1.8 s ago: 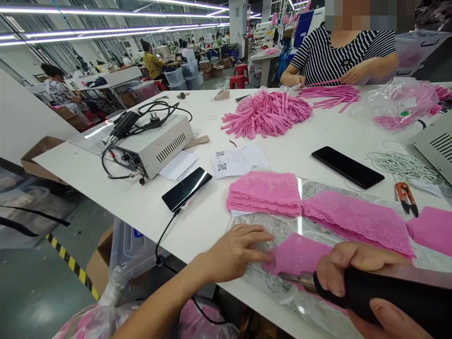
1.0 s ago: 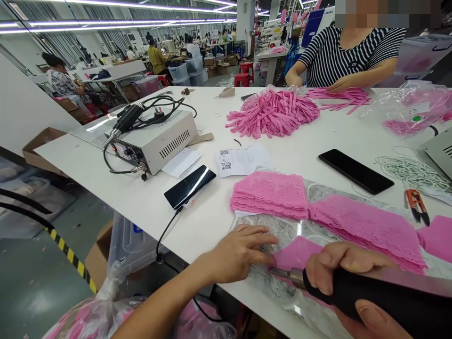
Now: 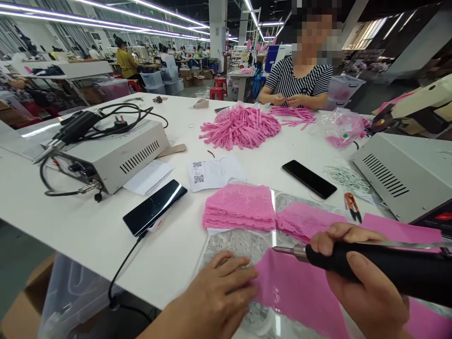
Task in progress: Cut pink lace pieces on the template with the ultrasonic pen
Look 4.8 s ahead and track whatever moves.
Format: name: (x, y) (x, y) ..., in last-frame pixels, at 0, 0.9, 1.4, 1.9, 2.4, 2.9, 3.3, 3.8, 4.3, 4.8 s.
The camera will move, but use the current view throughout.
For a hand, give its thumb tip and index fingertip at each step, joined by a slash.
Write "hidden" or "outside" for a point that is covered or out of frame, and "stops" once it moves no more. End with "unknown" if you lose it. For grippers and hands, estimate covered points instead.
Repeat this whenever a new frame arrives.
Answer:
black ultrasonic pen: (378, 266) outside outside (389, 264) (378, 263) (358, 271) (348, 275) (334, 280) (328, 283) (327, 290)
left hand: (250, 304)/(262, 294) (288, 297)/(298, 282) (293, 302)/(300, 288) (296, 308)/(301, 290) (296, 307)/(301, 290) (289, 330)/(284, 304) (250, 319)/(253, 301) (245, 322)/(250, 301) stops
right hand: (348, 248)/(351, 242) (400, 244)/(404, 240) (413, 251)/(411, 245) (356, 248)/(358, 243) (337, 243)/(347, 247) (329, 255)/(341, 258) (323, 259)/(331, 261) (321, 267)/(325, 268) (313, 273)/(318, 276) (303, 278)/(310, 281)

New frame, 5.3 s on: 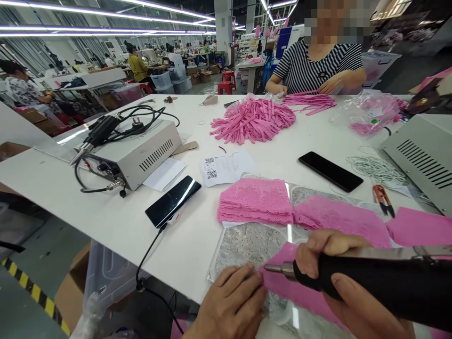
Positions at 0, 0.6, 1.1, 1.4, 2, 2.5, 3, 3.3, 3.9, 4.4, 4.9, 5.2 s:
black ultrasonic pen: (371, 282) outside outside outside outside outside outside outside hidden hidden hidden hidden
left hand: (260, 308)/(267, 290) (358, 334)/(343, 311) outside/(352, 318) outside/(350, 317) (351, 338)/(342, 314) (352, 338)/(342, 312) (349, 338)/(340, 313) outside/(344, 318) outside outside outside outside
right hand: (329, 265)/(332, 266) outside (433, 249)/(429, 241) (428, 248)/(426, 244) outside outside outside outside outside outside outside outside

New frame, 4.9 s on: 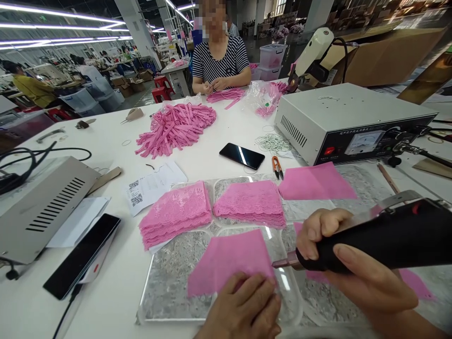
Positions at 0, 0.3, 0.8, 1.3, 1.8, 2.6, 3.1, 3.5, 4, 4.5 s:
black ultrasonic pen: (378, 242) (377, 249) (377, 249) outside outside (441, 210) (431, 219) (436, 217) (443, 228) outside
left hand: (281, 317)/(279, 299) (283, 319)/(280, 299) (284, 322)/(280, 300) (310, 320)/(300, 299) (317, 287)/(318, 275) (332, 311)/(319, 279) (336, 323)/(320, 282) (329, 320)/(319, 282) (331, 320)/(321, 284) (327, 314)/(318, 282)
right hand: (335, 240)/(329, 235) (329, 247)/(326, 245) (327, 247)/(325, 245) (415, 214)/(405, 209) (387, 203)/(385, 196) (375, 201)/(378, 200) (390, 213)/(385, 210) (384, 211)/(379, 210) (409, 226)/(392, 223) outside/(443, 208)

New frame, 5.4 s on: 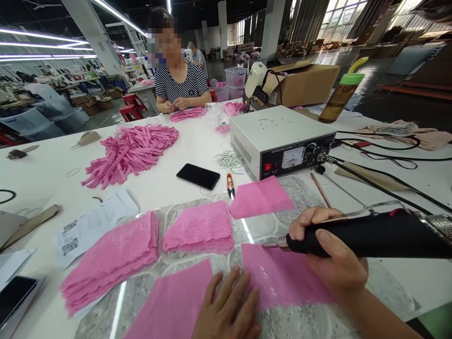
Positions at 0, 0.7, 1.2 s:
black ultrasonic pen: (364, 237) (388, 239) (422, 239)
right hand: (318, 228)/(316, 226) (342, 228)/(342, 225) (373, 224)/(373, 222)

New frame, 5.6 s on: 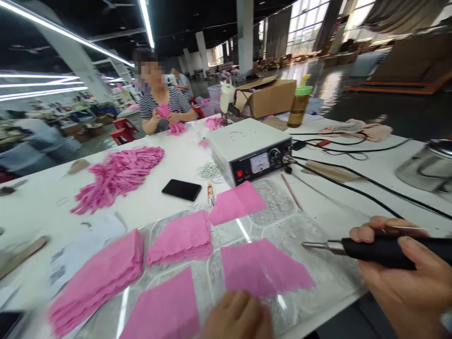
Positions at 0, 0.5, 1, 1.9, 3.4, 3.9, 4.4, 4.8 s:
black ultrasonic pen: (392, 251) (344, 257) (296, 262) hidden hidden hidden hidden hidden
pink lace piece: (263, 268) (241, 262) (183, 321) (166, 315) (157, 337) outside outside outside
left hand: (276, 313)/(273, 318) (291, 269)/(290, 265) (139, 320)/(142, 330) outside outside outside outside outside

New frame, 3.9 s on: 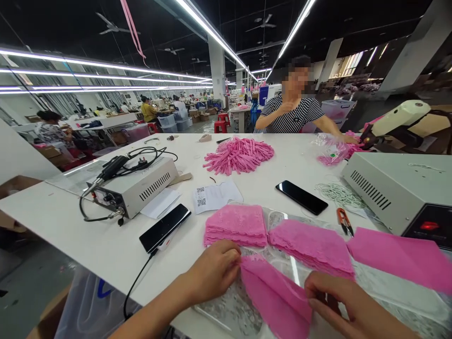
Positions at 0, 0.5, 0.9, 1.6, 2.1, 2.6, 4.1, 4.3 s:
pink lace piece: (297, 302) (297, 302) (297, 302) (297, 302) (297, 302) (297, 302) (278, 297) (253, 230)
pink lace piece: (277, 297) (275, 301) (274, 300) (277, 300) (276, 297) (273, 293) (278, 292) (253, 227)
left hand: (235, 263)/(240, 269) (234, 278)/(236, 285) (230, 280)/(237, 285) (232, 281)/(240, 285) (232, 282)/(240, 282) (232, 280)/(241, 280) (226, 268)/(230, 277) (217, 219)/(220, 224)
right hand: (305, 289)/(316, 312) outside outside outside (321, 336)/outside (317, 315)/(304, 324) (311, 270)/(315, 289) (285, 216)/(289, 229)

